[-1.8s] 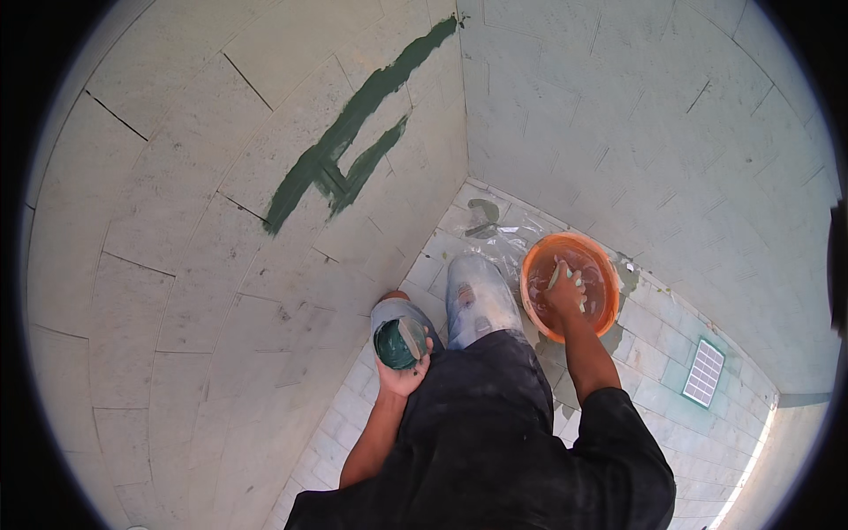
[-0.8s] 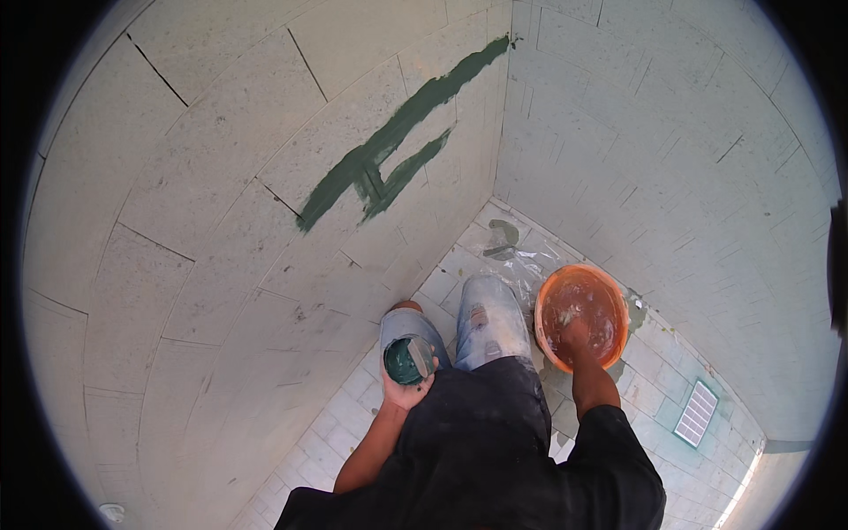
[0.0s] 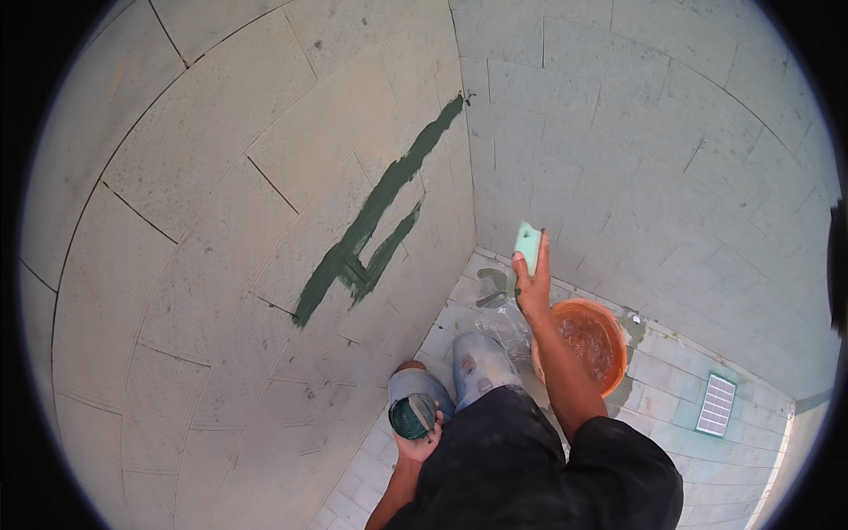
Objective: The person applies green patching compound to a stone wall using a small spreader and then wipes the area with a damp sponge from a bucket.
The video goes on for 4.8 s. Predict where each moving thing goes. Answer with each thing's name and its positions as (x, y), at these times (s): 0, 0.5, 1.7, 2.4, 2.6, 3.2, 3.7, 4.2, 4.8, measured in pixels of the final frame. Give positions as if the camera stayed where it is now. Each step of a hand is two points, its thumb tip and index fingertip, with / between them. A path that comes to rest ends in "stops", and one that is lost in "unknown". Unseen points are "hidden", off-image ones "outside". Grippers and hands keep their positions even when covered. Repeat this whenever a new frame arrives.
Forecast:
light green sponge: (527, 246) (434, 167) (407, 216) (405, 242) (429, 233) (348, 317) (328, 298) (342, 224) (559, 303)
cup of green compound with small spreader: (412, 416) (410, 425) (411, 423) (411, 423) (408, 427) (371, 460) (366, 473) (376, 467) (382, 463)
left hand: (397, 411)/(421, 400) (393, 419)/(416, 407) (398, 416)/(419, 403) (397, 417)/(417, 404) (391, 417)/(412, 404) (361, 458)/(373, 438) (356, 473)/(370, 453) (363, 466)/(378, 447) (369, 460)/(384, 443)
right hand: (516, 255)/(545, 235) (424, 176)/(443, 155) (396, 241)/(394, 224) (395, 267)/(392, 244) (422, 245)/(434, 220) (352, 334)/(353, 303) (328, 319)/(316, 298) (331, 257)/(338, 216) (551, 307)/(563, 285)

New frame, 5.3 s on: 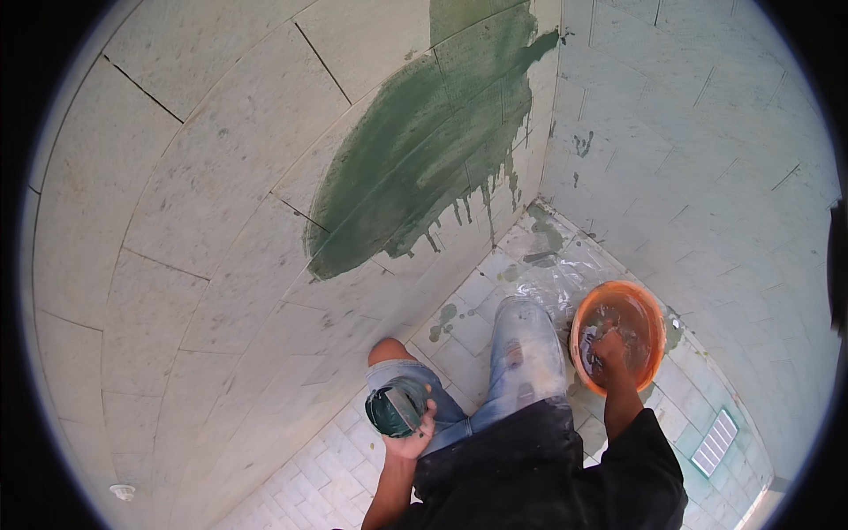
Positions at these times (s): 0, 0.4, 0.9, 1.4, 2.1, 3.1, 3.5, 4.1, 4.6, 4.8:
light green sponge: (607, 329) (608, 324) (626, 339) (544, 12) (523, 78) (390, 200) (523, 68) (353, 243) (453, 242) (470, 233)
cup of green compound with small spreader: (396, 408) (395, 405) (383, 406) (367, 413) (375, 395) (380, 396) (378, 427) (376, 442) (375, 440) (371, 436)
left hand: (382, 402)/(407, 386) (383, 397)/(406, 385) (373, 402)/(393, 387) (363, 413)/(383, 390) (368, 393)/(390, 372) (368, 395)/(390, 374) (365, 427)/(384, 402) (365, 439)/(379, 420) (364, 436)/(380, 419) (361, 433)/(378, 415)
right hand: (592, 342)/(609, 320) (603, 329)/(614, 319) (622, 318)/(630, 312) (537, 28)/(553, 7) (514, 94)/(519, 69) (393, 230)/(391, 190) (515, 72)/(535, 54) (348, 272)/(331, 252) (487, 228)/(461, 223) (497, 221)/(484, 211)

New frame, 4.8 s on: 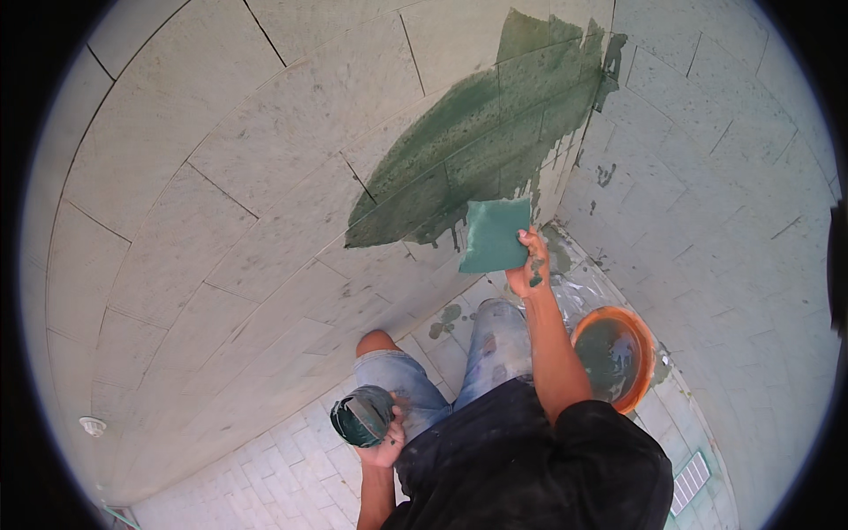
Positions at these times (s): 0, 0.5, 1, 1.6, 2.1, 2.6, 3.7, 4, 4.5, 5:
light green sponge: (496, 236) (602, 260) (603, 355) (596, 364) (601, 361) (593, 361) (611, 367) (627, 182) (498, 74) (536, 72)
cup of green compound with small spreader: (362, 416) (360, 410) (402, 358) (421, 345) (421, 345) (425, 344) (433, 343) (425, 341) (420, 354) (429, 349)
left hand: (352, 411)/(373, 396) (355, 405)/(382, 389) (394, 352)/(422, 341) (400, 338)/(433, 333) (399, 338)/(432, 333) (405, 336)/(437, 333) (411, 333)/(441, 330) (404, 334)/(433, 330) (404, 348)/(429, 340) (409, 341)/(441, 337)
right hand: (524, 229)/(512, 218) (622, 270)/(611, 251) (586, 364)/(621, 347) (589, 372)/(600, 358) (589, 364)/(602, 363) (582, 368)/(604, 350) (608, 357)/(622, 352) (630, 178)/(633, 167) (471, 94)/(485, 68) (525, 76)/(535, 54)

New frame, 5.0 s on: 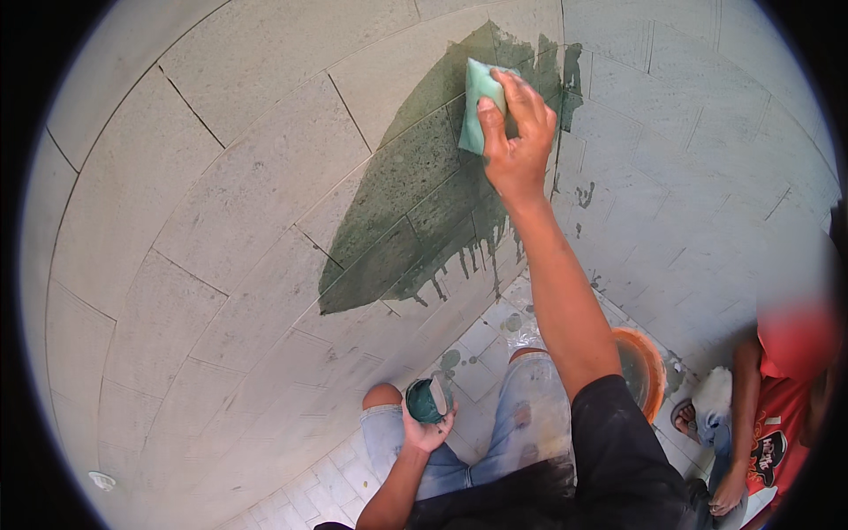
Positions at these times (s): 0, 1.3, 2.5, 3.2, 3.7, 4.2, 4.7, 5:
light green sponge: (485, 106) (468, 232) (566, 133) (473, 311) (604, 374) (598, 379) (608, 399) (617, 401)
cup of green compound with small spreader: (428, 400) (430, 411) (427, 424) (427, 418) (421, 414) (423, 411) stops
left hand: (407, 395)/(439, 387) (411, 403)/(440, 396) (413, 412)/(440, 406) (416, 410)/(440, 402) (410, 407)/(438, 401) stops
right hand: (474, 113)/(482, 86) (499, 217)/(515, 207) (554, 144)/(582, 127) (481, 328)/(492, 294) (598, 389)/(613, 360) (591, 391)/(602, 375) (599, 391)/(611, 376) (605, 400)/(628, 381)

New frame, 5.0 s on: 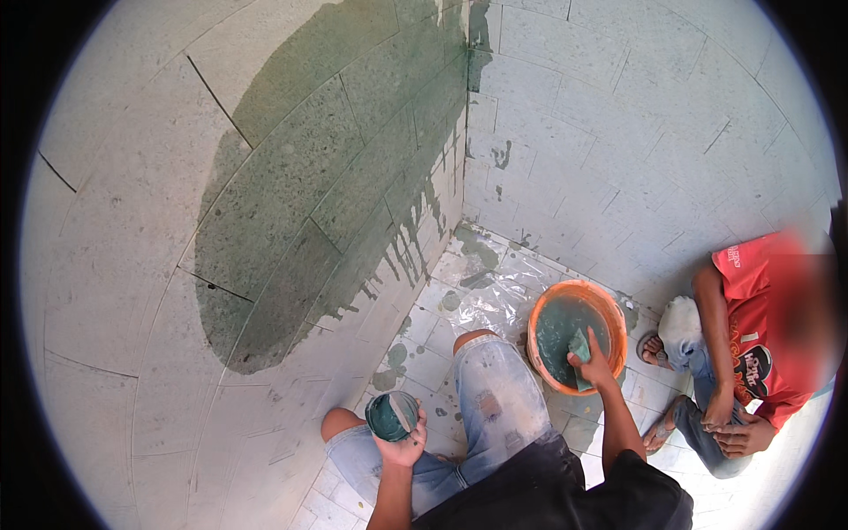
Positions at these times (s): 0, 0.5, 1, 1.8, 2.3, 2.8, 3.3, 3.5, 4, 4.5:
light green sponge: (580, 354) (486, 93) (243, 249) (297, 195) (364, 129) (443, 97) (457, 60) (465, 127) (458, 47) (471, 123)
cup of green compound with small spreader: (392, 416) (379, 420) (387, 441) (387, 438) (385, 434) (382, 436) (384, 441) (385, 436) (381, 443) (382, 442)
left hand: (372, 413)/(400, 399) (363, 422)/(387, 405) (370, 440)/(392, 421) (372, 440)/(392, 418) (368, 442)/(387, 419) stops
right hand: (569, 356)/(585, 331) (473, 98)/(504, 69) (272, 253)/(224, 212) (312, 204)/(295, 138) (381, 131)/(376, 72) (447, 97)/(450, 65) (465, 85)/(465, 42) (475, 139)/(475, 105) (461, 69)/(458, 34) (468, 138)/(481, 114)

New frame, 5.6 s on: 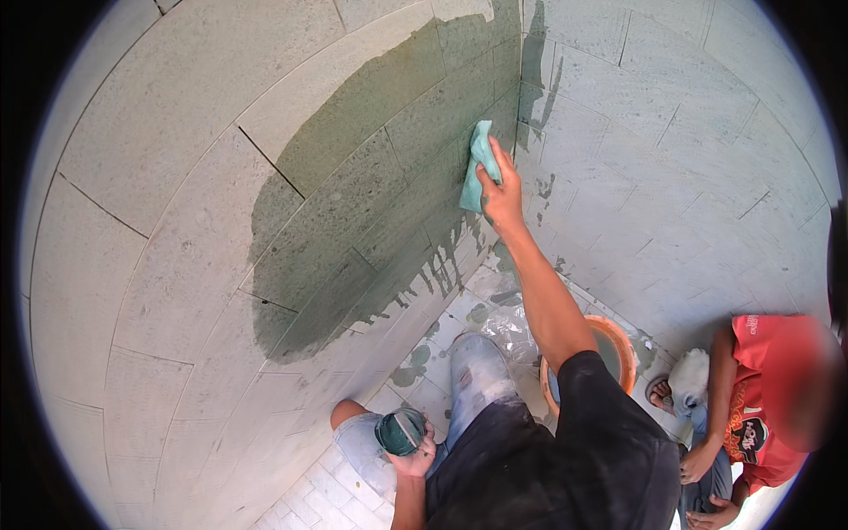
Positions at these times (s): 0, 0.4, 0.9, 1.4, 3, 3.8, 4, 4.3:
light green sponge: (480, 166) (330, 323) (570, 316) (578, 362) (584, 375) (583, 379) (584, 379) (591, 369)
right hand: (477, 166)/(487, 136) (353, 347)/(331, 303) (573, 323)/(573, 302) (565, 378)/(570, 358) (577, 367)/(583, 372) (575, 383)/(591, 355) (576, 376)/(589, 357) (579, 371)/(586, 377)

